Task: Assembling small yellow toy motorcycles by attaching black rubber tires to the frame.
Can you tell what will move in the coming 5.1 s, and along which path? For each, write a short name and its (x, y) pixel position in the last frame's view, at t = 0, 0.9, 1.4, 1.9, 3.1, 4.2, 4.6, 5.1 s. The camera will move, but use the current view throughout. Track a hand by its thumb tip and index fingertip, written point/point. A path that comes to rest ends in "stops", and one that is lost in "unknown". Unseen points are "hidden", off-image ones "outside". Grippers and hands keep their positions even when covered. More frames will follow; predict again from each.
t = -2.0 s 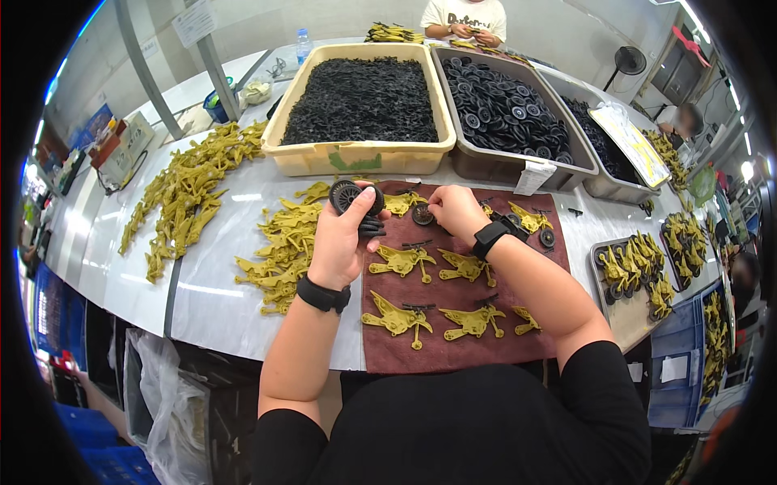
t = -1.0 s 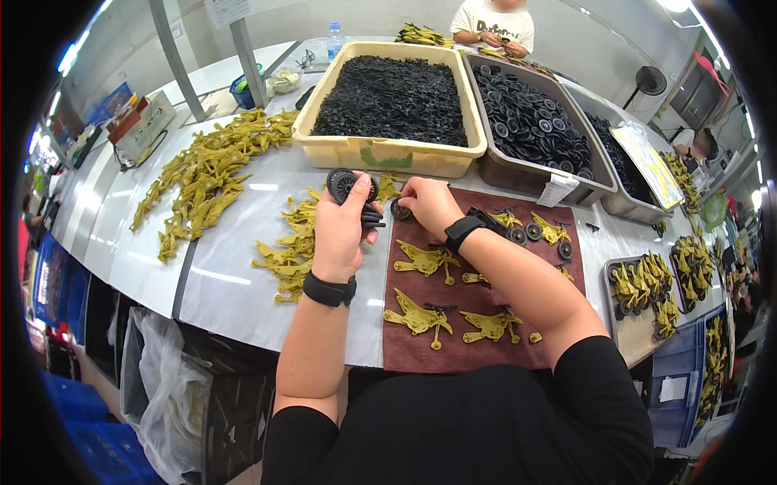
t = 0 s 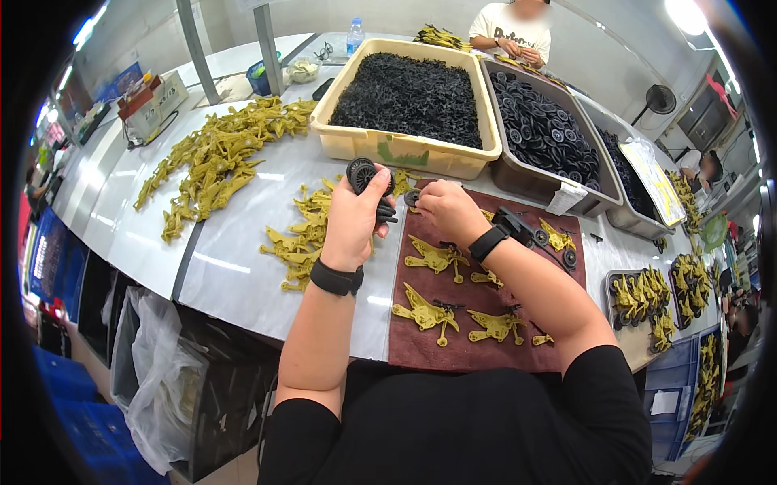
stack of black toy wheels: (373, 190) (416, 227) (370, 249) (395, 265) (414, 269) (440, 275) (435, 266) (471, 276)
black toy wheel: hidden (416, 204) (410, 248) hidden hidden (398, 253) stops
black toy wheel: hidden hidden hidden hidden hidden (457, 260) (470, 272) hidden
left hand: (386, 171)/(384, 175) (434, 218)/(430, 221) (380, 232)/(388, 239) (409, 256)/(411, 261) (431, 261)/(437, 257) (454, 262)/(454, 247) (455, 257)/(446, 247) (484, 260)/(484, 259)
right hand: (422, 210)/(425, 212) (425, 200)/(422, 194) (416, 240)/(415, 234) (409, 235)/(405, 229) (461, 270)/(461, 262) (470, 261)/(467, 249) (477, 268)/(476, 260) (485, 269)/(481, 267)

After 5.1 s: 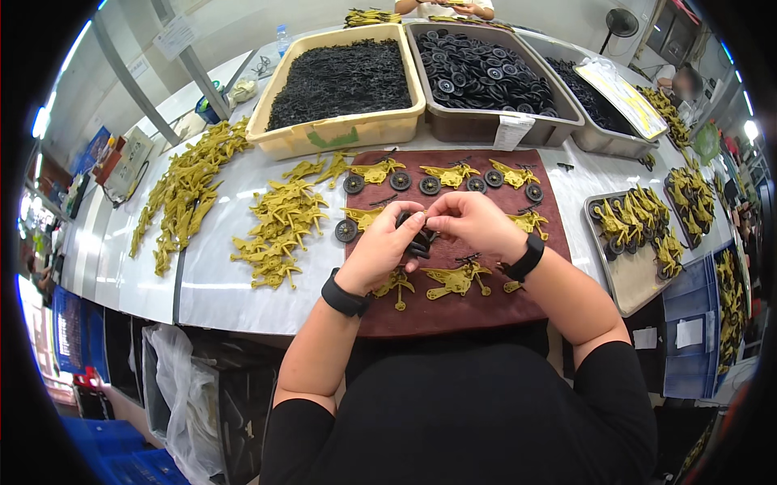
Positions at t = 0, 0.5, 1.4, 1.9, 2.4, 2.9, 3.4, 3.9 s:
stack of black toy wheels: (414, 234) (418, 234) (452, 244) (469, 249) (471, 242) (471, 242) (473, 237) (483, 247)
black toy wheel: (426, 224) (474, 238) stops
black toy wheel: hidden hidden hidden (500, 211) (497, 240) (496, 242) (501, 229) (501, 229)
left hand: (420, 216)/(427, 215) (421, 201)/(430, 196) (446, 233)/(438, 213) (491, 228)/(485, 201) (491, 215)/(484, 206) (485, 213)/(481, 210) (486, 199)/(481, 210) (507, 216)/(498, 216)
right hand: (428, 224)/(426, 223) (480, 228)/(480, 226) (488, 217)/(489, 213) (513, 211)/(510, 208) (511, 220)/(512, 215) (498, 233)/(502, 228) (501, 213)/(504, 202) (527, 211)/(521, 207)

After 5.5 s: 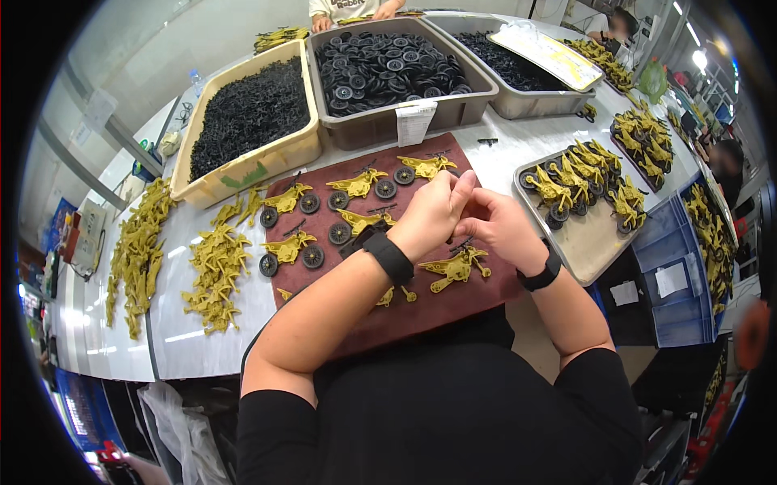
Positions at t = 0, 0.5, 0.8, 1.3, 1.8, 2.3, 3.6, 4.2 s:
left hand: (475, 178)/(458, 192) (434, 284)/(441, 274) (434, 305)/(443, 294) (437, 302)/(444, 288) (437, 304)/(443, 289) (419, 300)/(425, 282) (380, 319)/(388, 298) (384, 321)/(387, 300)
right hand: (456, 220)/(452, 206) (499, 263)/(497, 259) (492, 270)/(494, 266) (491, 271)/(494, 267) (490, 273)/(494, 267) (488, 249)/(492, 242) (417, 268)/(414, 262) (400, 269)/(401, 263)

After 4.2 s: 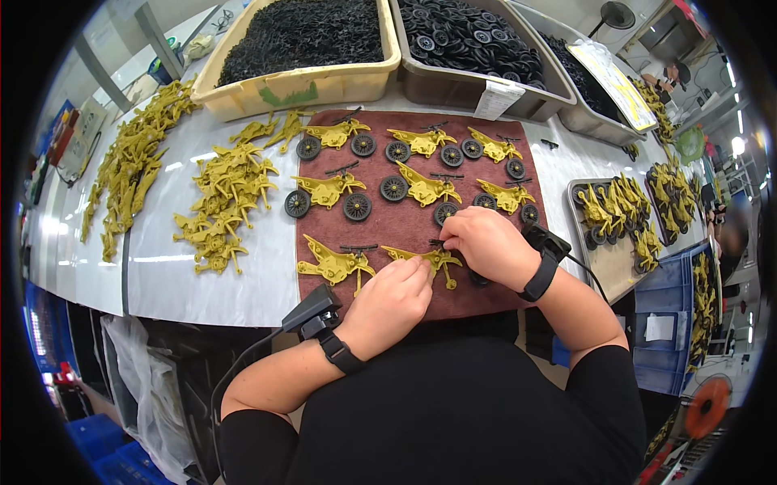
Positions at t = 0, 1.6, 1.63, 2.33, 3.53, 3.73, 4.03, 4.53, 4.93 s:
left hand: (419, 296)/(427, 274) (424, 289)/(428, 275) (424, 289)/(428, 274) (419, 291)/(430, 270) (419, 293)/(430, 269) (419, 294)/(430, 269) (416, 293)/(429, 267) (413, 289)/(426, 269) (335, 84)/(336, 74)
right hand: (448, 244)/(451, 239) (442, 235)/(441, 232) (444, 236)/(443, 233) (454, 227)/(450, 219) (444, 241)/(439, 233) (444, 239)/(439, 232) (450, 241)/(449, 237) (521, 204)/(514, 189) (567, 222)/(562, 212)

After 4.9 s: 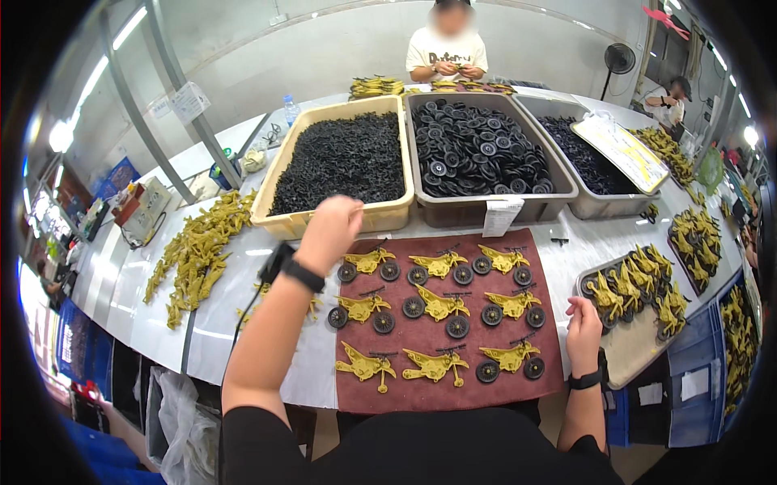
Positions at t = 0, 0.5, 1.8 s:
left hand: (362, 218)/(362, 209) (357, 204)/(350, 201) (454, 195)/(455, 176)
right hand: (577, 309)/(571, 301) (566, 307)/(560, 297) (560, 309)/(553, 303)

